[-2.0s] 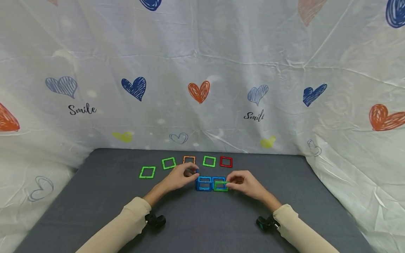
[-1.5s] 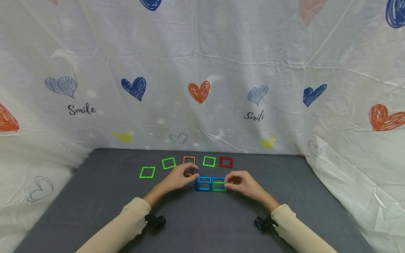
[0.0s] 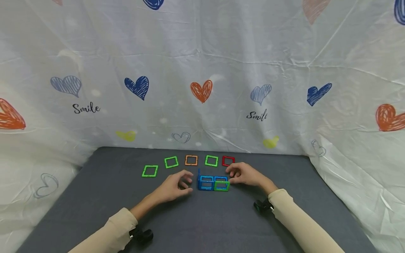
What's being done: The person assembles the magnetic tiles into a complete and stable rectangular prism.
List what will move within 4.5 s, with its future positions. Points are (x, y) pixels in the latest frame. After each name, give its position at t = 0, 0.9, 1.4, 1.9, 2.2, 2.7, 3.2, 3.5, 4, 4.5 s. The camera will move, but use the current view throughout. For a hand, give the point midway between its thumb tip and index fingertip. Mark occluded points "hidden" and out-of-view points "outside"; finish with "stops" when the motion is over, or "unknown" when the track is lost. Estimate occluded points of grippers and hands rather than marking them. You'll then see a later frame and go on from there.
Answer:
green square magnetic tile: (221, 186) (221, 190) (214, 193) (205, 194) (202, 194) (202, 193) (201, 189) (201, 185) (203, 180) (205, 178)
left hand: (191, 184) (197, 182) (197, 177) (200, 174) (201, 176) (198, 194) (198, 196) (195, 189) (196, 181) (198, 178)
right hand: (226, 178) (228, 186) (228, 195) (222, 205) (220, 206) (222, 179) (221, 181) (226, 187) (228, 196) (228, 198)

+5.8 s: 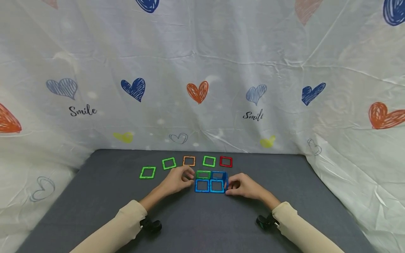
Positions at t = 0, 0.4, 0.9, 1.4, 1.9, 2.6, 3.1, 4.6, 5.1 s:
green square magnetic tile: (147, 172) (147, 172) (147, 172) (147, 172) (147, 172) (147, 172) (146, 170) (162, 175) (165, 180)
left hand: (192, 179) (180, 184) (162, 180) (152, 177) (145, 177) (143, 179) (142, 175) (158, 173) (161, 177)

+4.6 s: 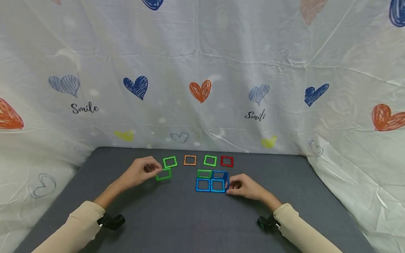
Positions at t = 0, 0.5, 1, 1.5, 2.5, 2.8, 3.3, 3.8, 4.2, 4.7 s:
green square magnetic tile: (163, 174) (166, 178) (173, 180) (183, 183) (202, 188) (203, 189) (208, 190) (215, 191) (219, 190) (219, 189)
left hand: (159, 172) (162, 175) (169, 178) (179, 181) (199, 184) (201, 185) (206, 186) (213, 187) (217, 186) (217, 187)

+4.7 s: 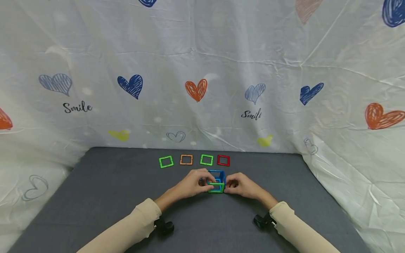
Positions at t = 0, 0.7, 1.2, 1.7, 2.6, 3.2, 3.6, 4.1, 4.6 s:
left hand: (213, 187) (213, 187) (213, 187) (210, 186) (172, 188) (165, 178) (164, 170) (167, 164) (163, 166)

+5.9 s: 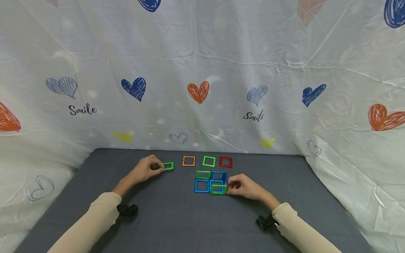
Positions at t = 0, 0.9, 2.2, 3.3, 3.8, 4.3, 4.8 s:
green square magnetic tile: (166, 167) (162, 168) (170, 181) (184, 186) (195, 188) (202, 190) (202, 189)
left hand: (162, 170) (156, 168) (164, 178) (180, 183) (190, 183) (197, 185) (197, 186)

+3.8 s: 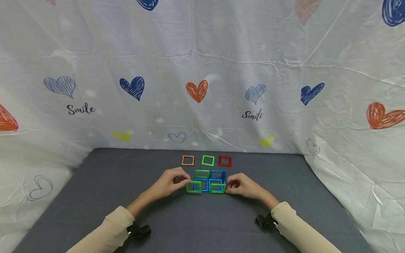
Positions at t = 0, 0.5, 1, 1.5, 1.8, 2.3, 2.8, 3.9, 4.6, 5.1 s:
green square magnetic tile: (194, 187) (201, 190) stops
left hand: (189, 183) (196, 185) (196, 185) (195, 187) (196, 187) (196, 187) (185, 185) (174, 172) (184, 164) (185, 163)

